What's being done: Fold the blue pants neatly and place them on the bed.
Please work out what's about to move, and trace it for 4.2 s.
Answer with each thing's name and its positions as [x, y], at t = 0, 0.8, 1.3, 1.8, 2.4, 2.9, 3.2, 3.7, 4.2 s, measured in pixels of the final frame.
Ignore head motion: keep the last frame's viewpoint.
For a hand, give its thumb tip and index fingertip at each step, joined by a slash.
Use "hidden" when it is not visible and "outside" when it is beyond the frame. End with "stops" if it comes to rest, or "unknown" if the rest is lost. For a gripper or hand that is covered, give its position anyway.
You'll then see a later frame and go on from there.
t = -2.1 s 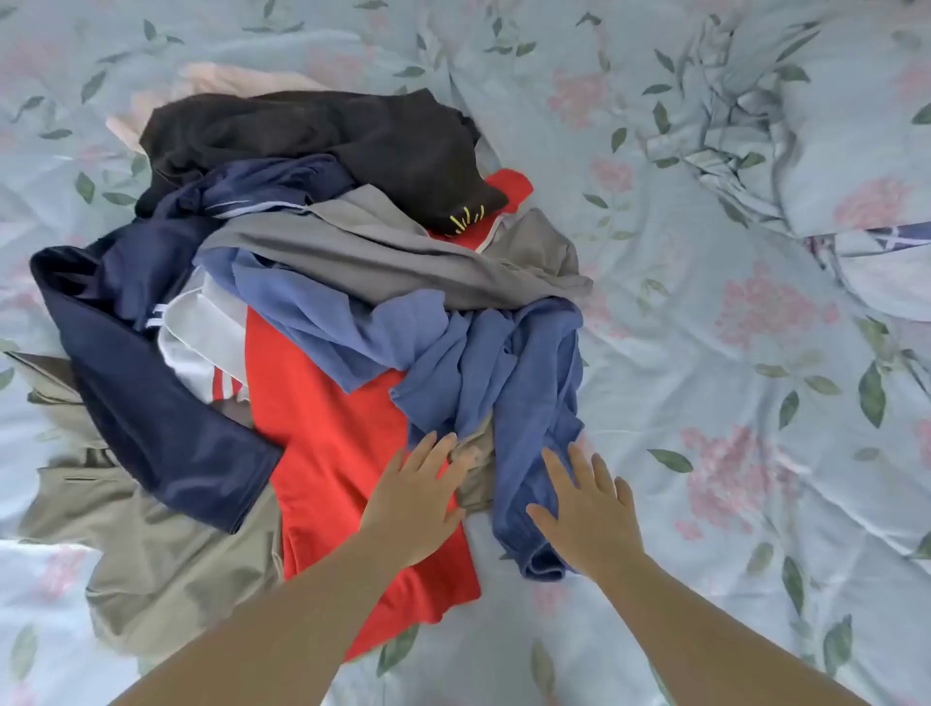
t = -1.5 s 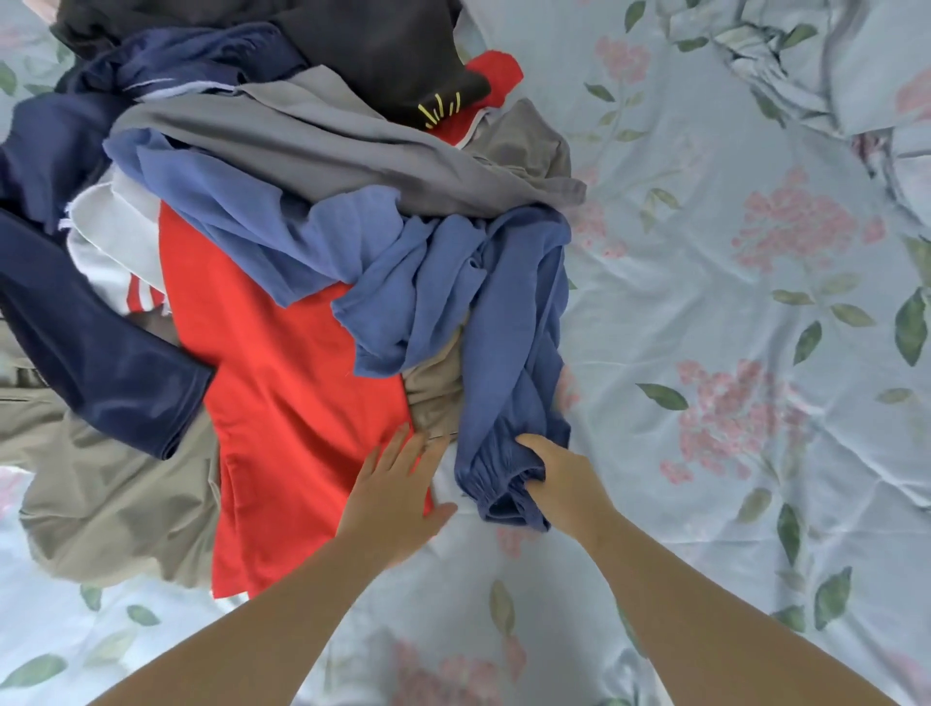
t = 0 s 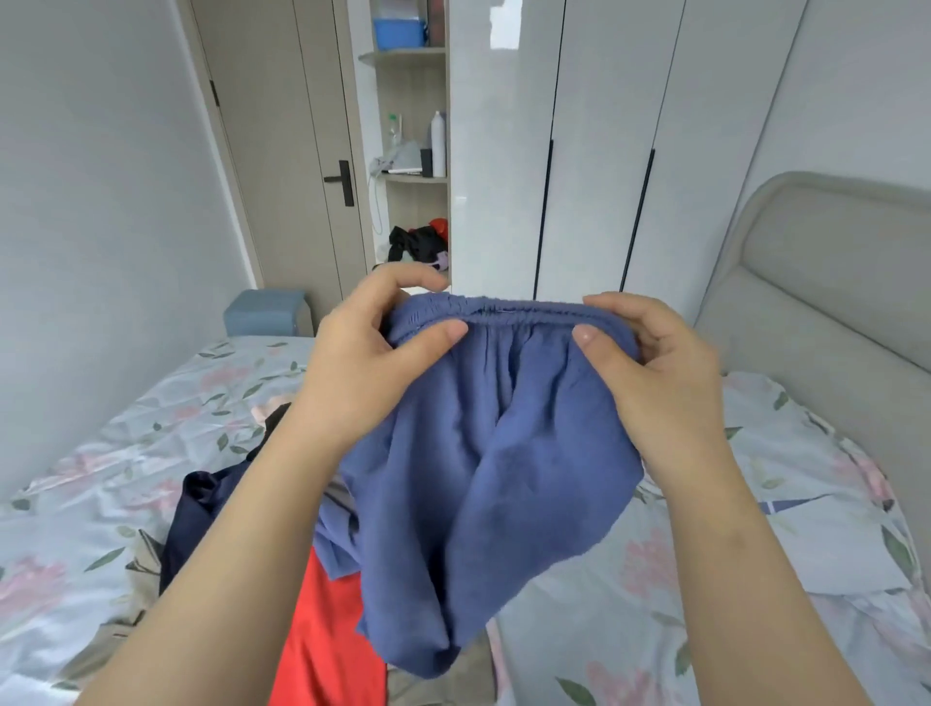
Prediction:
blue pants: [480, 459] [495, 538] [476, 435] [502, 458] [505, 575] [497, 621] [481, 638] [463, 626] [468, 630]
left hand: [462, 326]/[452, 290] [382, 400]/[389, 413] [420, 267]/[394, 243] [399, 281]/[393, 297] [396, 432]/[389, 445] [450, 491]/[458, 503] [482, 506]/[481, 510] [451, 485]/[470, 485] [459, 517]/[464, 494]
right hand: [575, 327]/[585, 305] [608, 422]/[618, 435] [618, 250]/[630, 257] [625, 254]/[641, 264] [607, 440]/[596, 447] [522, 490]/[528, 498] [496, 513]/[471, 501] [477, 536]/[474, 520] [484, 537]/[518, 539]

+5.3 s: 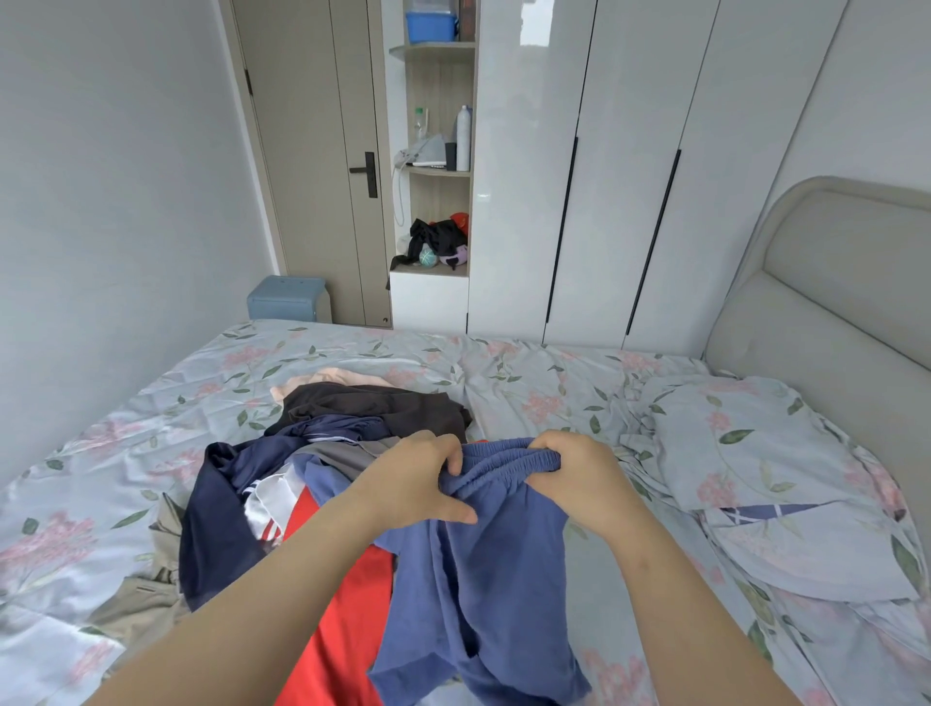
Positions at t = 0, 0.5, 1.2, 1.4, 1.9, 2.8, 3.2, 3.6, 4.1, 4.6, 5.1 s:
blue pants: [483, 582] [493, 526] [486, 605] outside [644, 638] [794, 348] [669, 671] outside [640, 662] [632, 646] [632, 646]
left hand: [473, 512]/[454, 472] [456, 354]/[453, 358] [406, 213]/[423, 219] [433, 209]/[469, 202] [644, 412]/[611, 366] [689, 168]/[698, 175] [572, 503]/[594, 519] [509, 677]/[521, 688] [597, 545]/[611, 545] [582, 657]/[595, 624] outside
right hand: [536, 468]/[521, 463] [566, 386]/[594, 402] [730, 269]/[719, 245] outside [851, 380]/[849, 409] [911, 220]/[930, 201] [741, 645]/[794, 650] outside [711, 634]/[727, 642] outside/[661, 676] outside

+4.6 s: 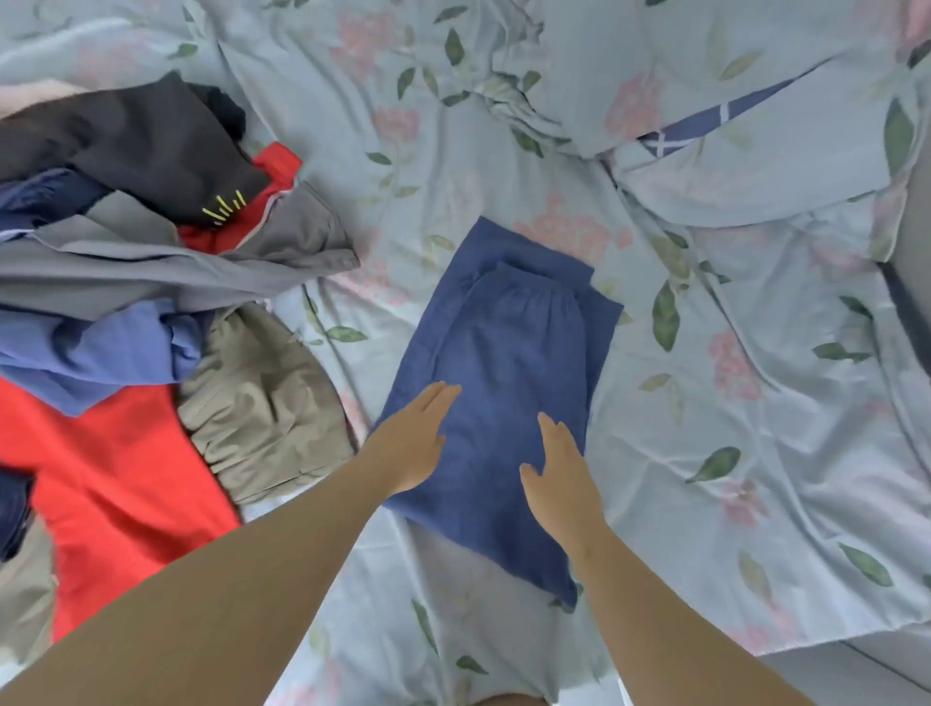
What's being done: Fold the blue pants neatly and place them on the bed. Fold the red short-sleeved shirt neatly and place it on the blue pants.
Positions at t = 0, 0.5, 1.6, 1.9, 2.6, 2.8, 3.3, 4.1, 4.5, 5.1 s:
blue pants: [502, 400] [502, 400] [484, 546] [488, 471] [509, 428] [509, 432] [606, 293] [633, 293] stops
red short-sleeved polo shirt: [109, 488] [109, 488] [109, 488] [109, 488] [109, 488] [109, 488] [109, 488] [109, 488] [109, 488] [60, 510]
left hand: [440, 426]/[456, 377] [398, 547]/[433, 492] [409, 611]/[397, 610] [437, 412]/[438, 401] [472, 427]/[410, 405] [476, 422]/[456, 409] [551, 283]/[527, 262] [353, 430]/[348, 403] [207, 554]/[203, 516] [102, 494]/[46, 473]
right hand: [526, 458]/[541, 406] [490, 611]/[503, 514] [544, 640]/[559, 640] [587, 466]/[596, 479] [531, 449]/[574, 431] [534, 437]/[559, 405] [675, 282]/[688, 249] [425, 420]/[435, 385] [258, 503]/[274, 462] [139, 455]/[197, 428]

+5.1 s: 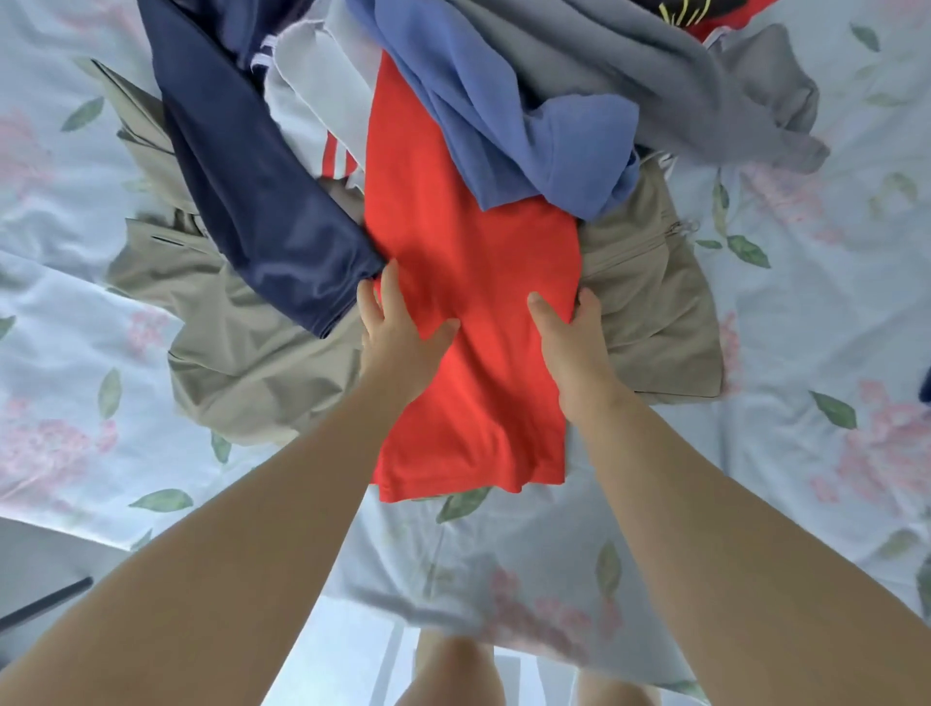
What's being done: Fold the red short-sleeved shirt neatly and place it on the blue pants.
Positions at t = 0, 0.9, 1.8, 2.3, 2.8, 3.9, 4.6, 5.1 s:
red short-sleeved polo shirt: [468, 320] [858, 398] hidden hidden hidden hidden hidden hidden
left hand: [454, 316]/[393, 261] [444, 148]/[485, 182] unknown
right hand: [526, 292]/[561, 287] [909, 251]/[855, 242] unknown

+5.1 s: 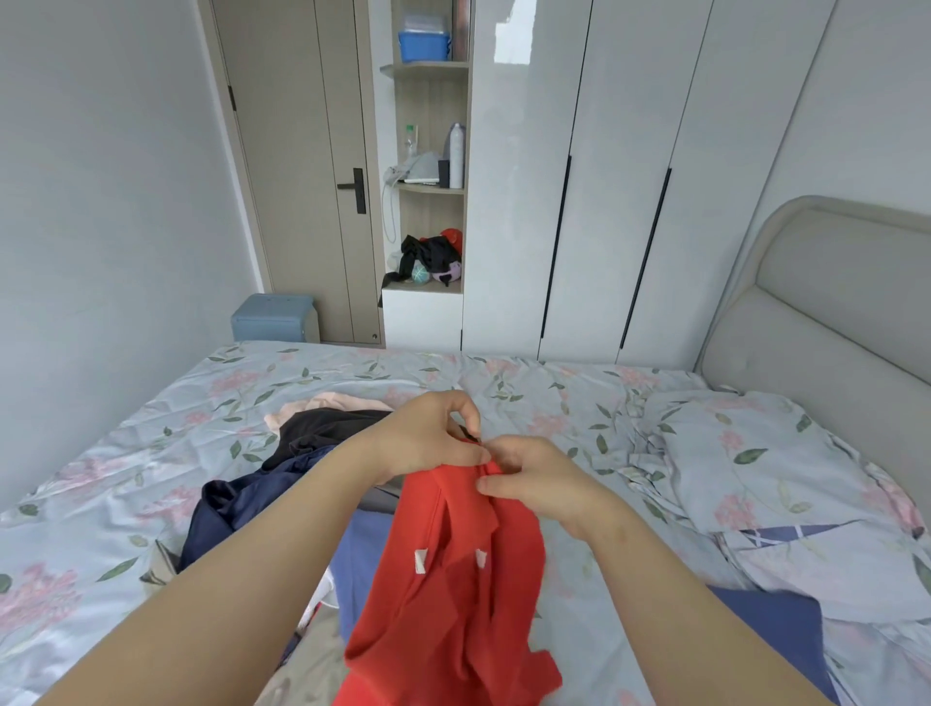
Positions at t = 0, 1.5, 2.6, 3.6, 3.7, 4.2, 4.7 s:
red short-sleeved polo shirt: [451, 590] [492, 560] outside outside outside [558, 683] [533, 667]
left hand: [488, 455]/[477, 435] [448, 453]/[436, 453] [422, 510]/[399, 494] [432, 688]/[410, 679] [424, 622]/[402, 634] [450, 518]/[457, 522] [451, 571]/[442, 547]
right hand: [473, 483]/[462, 462] [553, 421]/[555, 445] [763, 482]/[768, 538] outside outside/[797, 697] [662, 548]/[649, 545] [559, 579]/[566, 545]

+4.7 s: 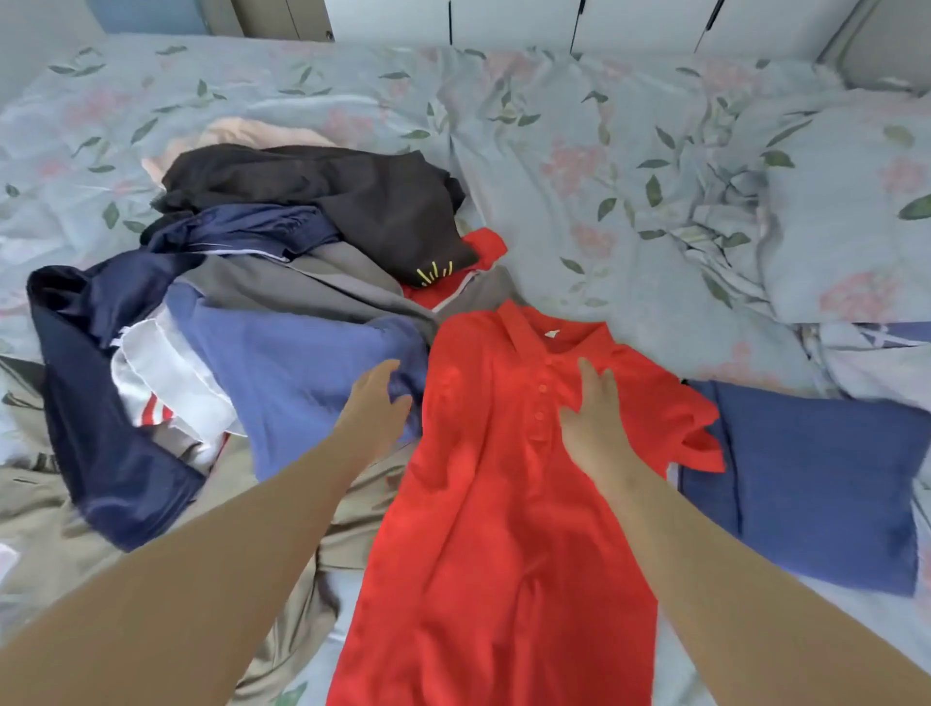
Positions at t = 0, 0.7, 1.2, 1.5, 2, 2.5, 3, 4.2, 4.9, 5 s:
red short-sleeved polo shirt: [516, 517] [529, 507] [519, 485] [526, 491] [525, 495] [519, 495] [502, 494] [484, 500] stops
left hand: [403, 398]/[392, 361] [470, 422]/[447, 404] [394, 352]/[376, 349] [370, 416]/[353, 383] [401, 407]/[422, 371] [541, 499]/[535, 444] [541, 498]/[536, 443] [533, 500]/[530, 445] outside/[504, 639] outside/[498, 653]
right hand: [567, 409]/[583, 357] [505, 463]/[513, 442] [493, 475]/[514, 448] [484, 481]/[513, 449] [495, 482]/[514, 449] [676, 445]/[689, 461] [596, 427]/[600, 386] [632, 449]/[640, 418] [615, 667]/[610, 647] [610, 676]/[595, 649]

